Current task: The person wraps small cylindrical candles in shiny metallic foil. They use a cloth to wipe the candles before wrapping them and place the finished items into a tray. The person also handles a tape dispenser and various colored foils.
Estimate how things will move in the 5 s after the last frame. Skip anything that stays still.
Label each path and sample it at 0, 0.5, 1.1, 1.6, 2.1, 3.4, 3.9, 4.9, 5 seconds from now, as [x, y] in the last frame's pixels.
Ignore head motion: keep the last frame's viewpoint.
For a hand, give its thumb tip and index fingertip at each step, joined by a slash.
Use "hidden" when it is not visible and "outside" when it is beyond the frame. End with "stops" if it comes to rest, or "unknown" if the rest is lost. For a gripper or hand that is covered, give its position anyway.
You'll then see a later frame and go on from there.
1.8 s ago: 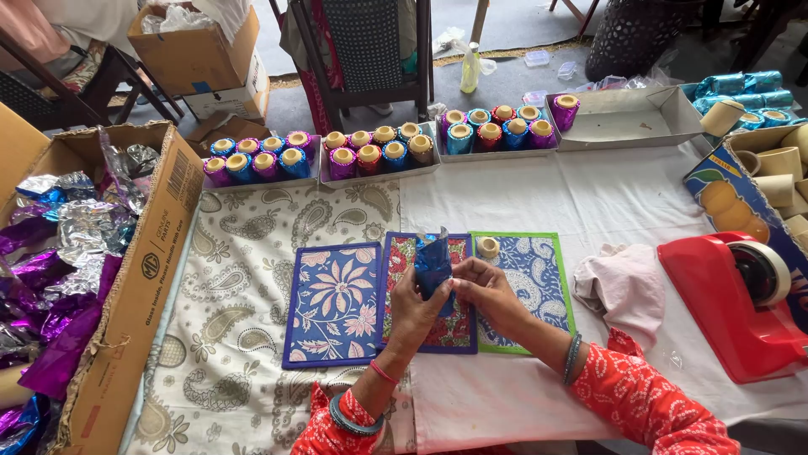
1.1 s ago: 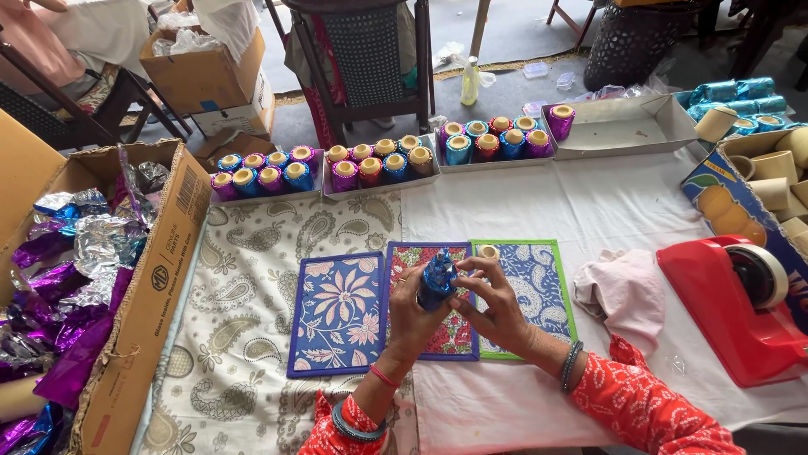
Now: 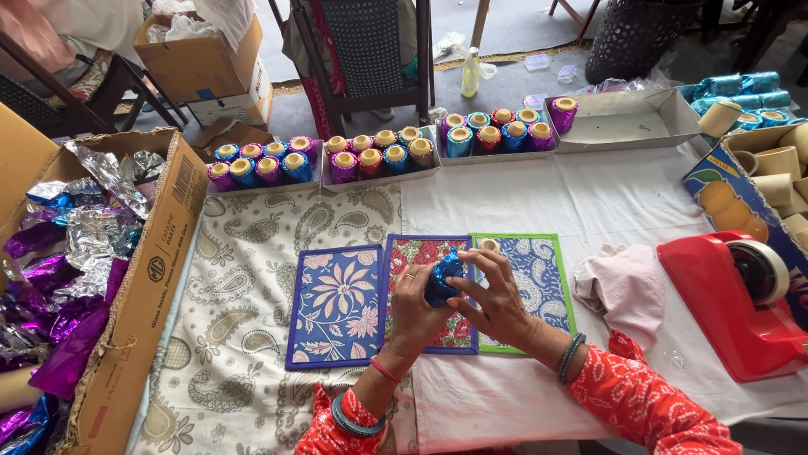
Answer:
right hand: [449, 304]/[450, 279] [440, 318]/[447, 286] [456, 289]/[452, 261] [454, 298]/[446, 276] [454, 294]/[446, 270] [450, 293]/[449, 273] [455, 300]/[451, 277] [449, 311]/[457, 290] [446, 313]/[455, 289]

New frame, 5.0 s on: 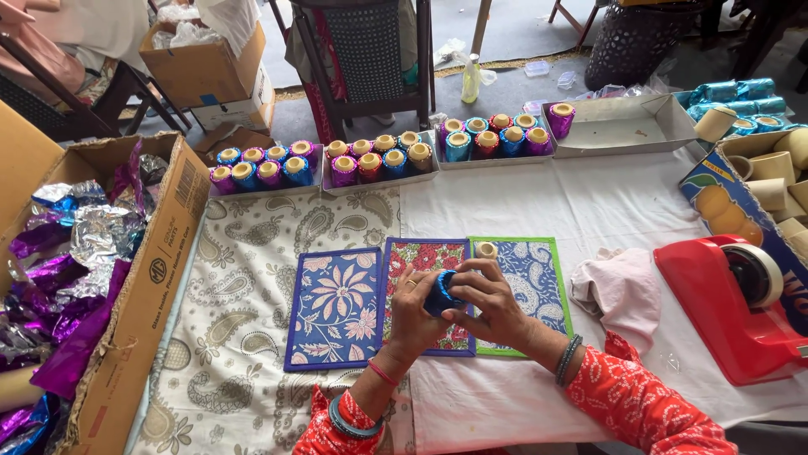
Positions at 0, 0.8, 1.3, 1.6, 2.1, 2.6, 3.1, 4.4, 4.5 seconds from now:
left hand: [462, 304]/[443, 273] [458, 310]/[444, 277] [460, 306]/[443, 273] [458, 305]/[444, 275] [435, 283]/[438, 277] stops
right hand: [442, 315]/[450, 292] [447, 309]/[460, 298] [450, 306]/[454, 291] [449, 308]/[452, 284] [448, 305]/[452, 275] [446, 311]/[449, 271] [446, 306]/[450, 278] stops

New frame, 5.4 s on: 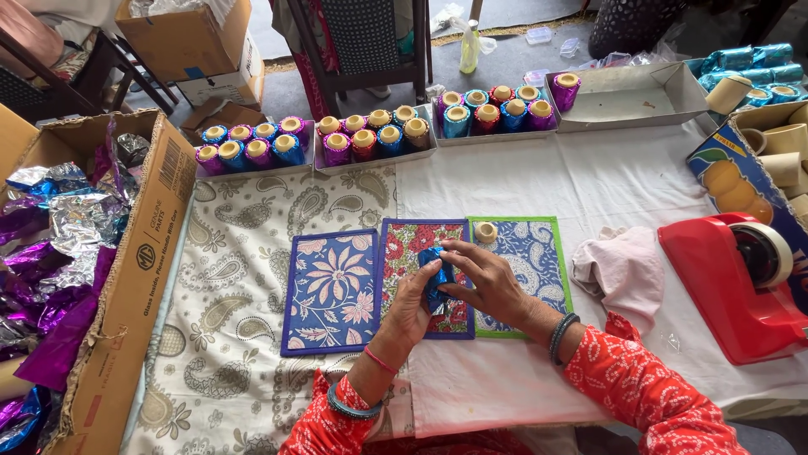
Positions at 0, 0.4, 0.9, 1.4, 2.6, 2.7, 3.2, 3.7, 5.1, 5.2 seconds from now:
left hand: [433, 264]/[440, 265] [425, 258]/[452, 267] [429, 264]/[436, 260] [433, 266]/[440, 254] [430, 260]/[432, 242] [429, 263]/[436, 242] [442, 274]/[439, 260] [442, 271]/[435, 262] [439, 267]/[441, 251] [440, 267]/[441, 251]
right hand: [441, 291]/[441, 253] [449, 273]/[449, 249] [447, 272]/[447, 259] [450, 264]/[451, 259] [450, 262]/[452, 257] [449, 262]/[451, 257] [450, 262]/[449, 256] [449, 264]/[448, 259] [448, 266]/[456, 263] [448, 265]/[455, 263]

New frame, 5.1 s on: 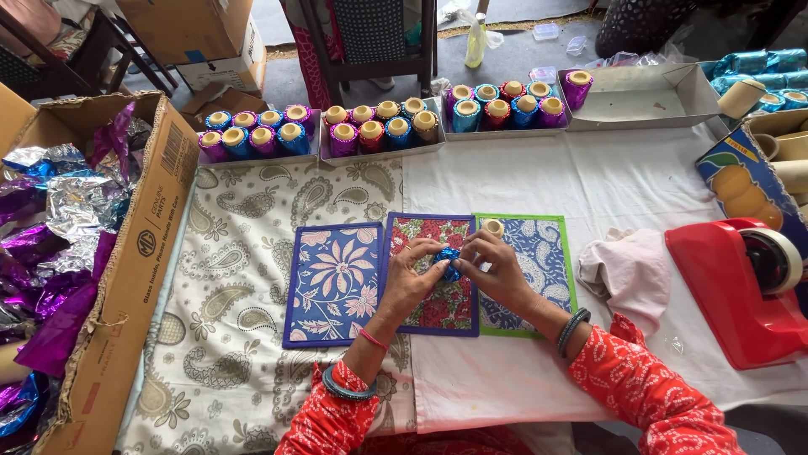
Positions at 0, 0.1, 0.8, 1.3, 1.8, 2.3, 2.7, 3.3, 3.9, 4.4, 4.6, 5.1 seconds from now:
blue foil-wrapped candle: [447, 263] [448, 262] [449, 263] [444, 264] [445, 267] [447, 271] [445, 273] [445, 277] stops
left hand: [445, 264]/[447, 248] [446, 264]/[447, 248] [452, 276]/[448, 250] [446, 264]/[443, 252] [451, 269]/[446, 256] [448, 268]/[444, 261] [446, 267]/[444, 259] [432, 257]/[442, 264] stops
right hand: [454, 263]/[462, 261] [455, 262]/[461, 260] [456, 263]/[465, 260] [451, 273]/[456, 263] [453, 267]/[458, 257] [457, 260]/[457, 258] [452, 263]/[446, 250] [449, 272]/[442, 257] stops

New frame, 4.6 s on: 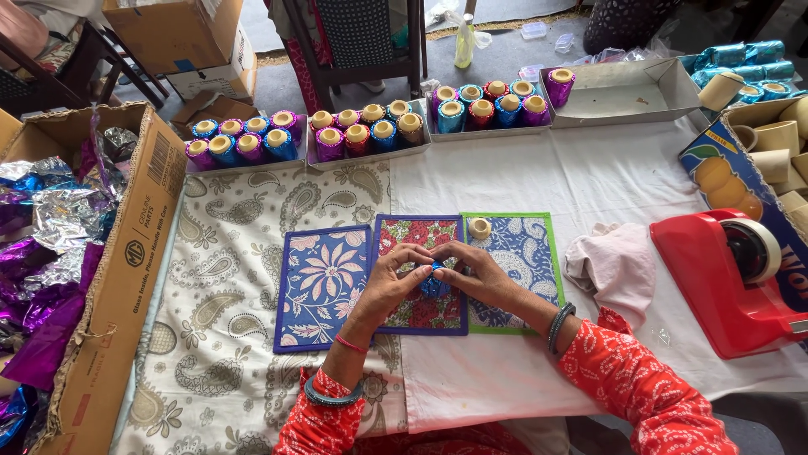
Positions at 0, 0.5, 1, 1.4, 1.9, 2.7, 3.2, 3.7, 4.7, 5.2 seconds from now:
blue foil-wrapped candle: [433, 279] [432, 279] [435, 280] [435, 278] [435, 276] [435, 274] [434, 269] [436, 272] [446, 273] [450, 275]
left hand: [430, 270]/[433, 266] [428, 274]/[434, 267] [432, 275]/[436, 268] [433, 275]/[432, 271] [435, 275]/[434, 267] [433, 277]/[428, 255] [436, 274]/[425, 249] [435, 274]/[438, 256] stops
right hand: [436, 274]/[430, 260] [436, 274]/[430, 261] [438, 274]/[432, 259] [437, 272]/[433, 260] [438, 268]/[436, 258] [439, 273]/[430, 248] [442, 272]/[435, 259] [442, 268]/[444, 261] [462, 260]/[460, 253] outside

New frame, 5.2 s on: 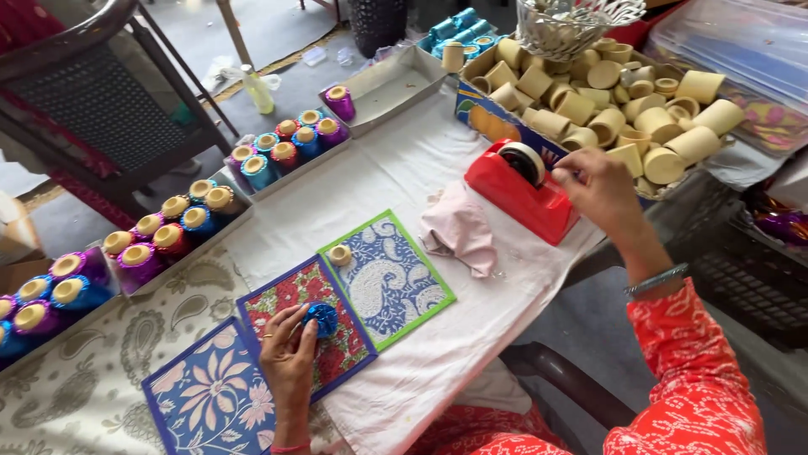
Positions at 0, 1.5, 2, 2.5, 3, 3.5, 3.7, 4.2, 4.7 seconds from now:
piece of clear tape: [549, 168] [583, 197] [595, 207] [343, 309] [308, 310] [308, 311] [307, 311] hidden hidden
left hand: [312, 324]/[307, 307] [309, 326]/[302, 309] [309, 326]/[302, 309] [303, 324]/[294, 309] [308, 322]/[299, 307] [311, 323]/[302, 309] [310, 324]/[302, 308] [301, 321]/[295, 308] [303, 322]/[286, 306]
right hand: [553, 174]/[556, 168] [591, 197]/[591, 198] [596, 211]/[602, 209] [346, 310]/[347, 308] [312, 309]/[317, 306] [315, 310]/[321, 296] [315, 311]/[320, 298] [321, 317]/[330, 300] [325, 300]/[330, 294]

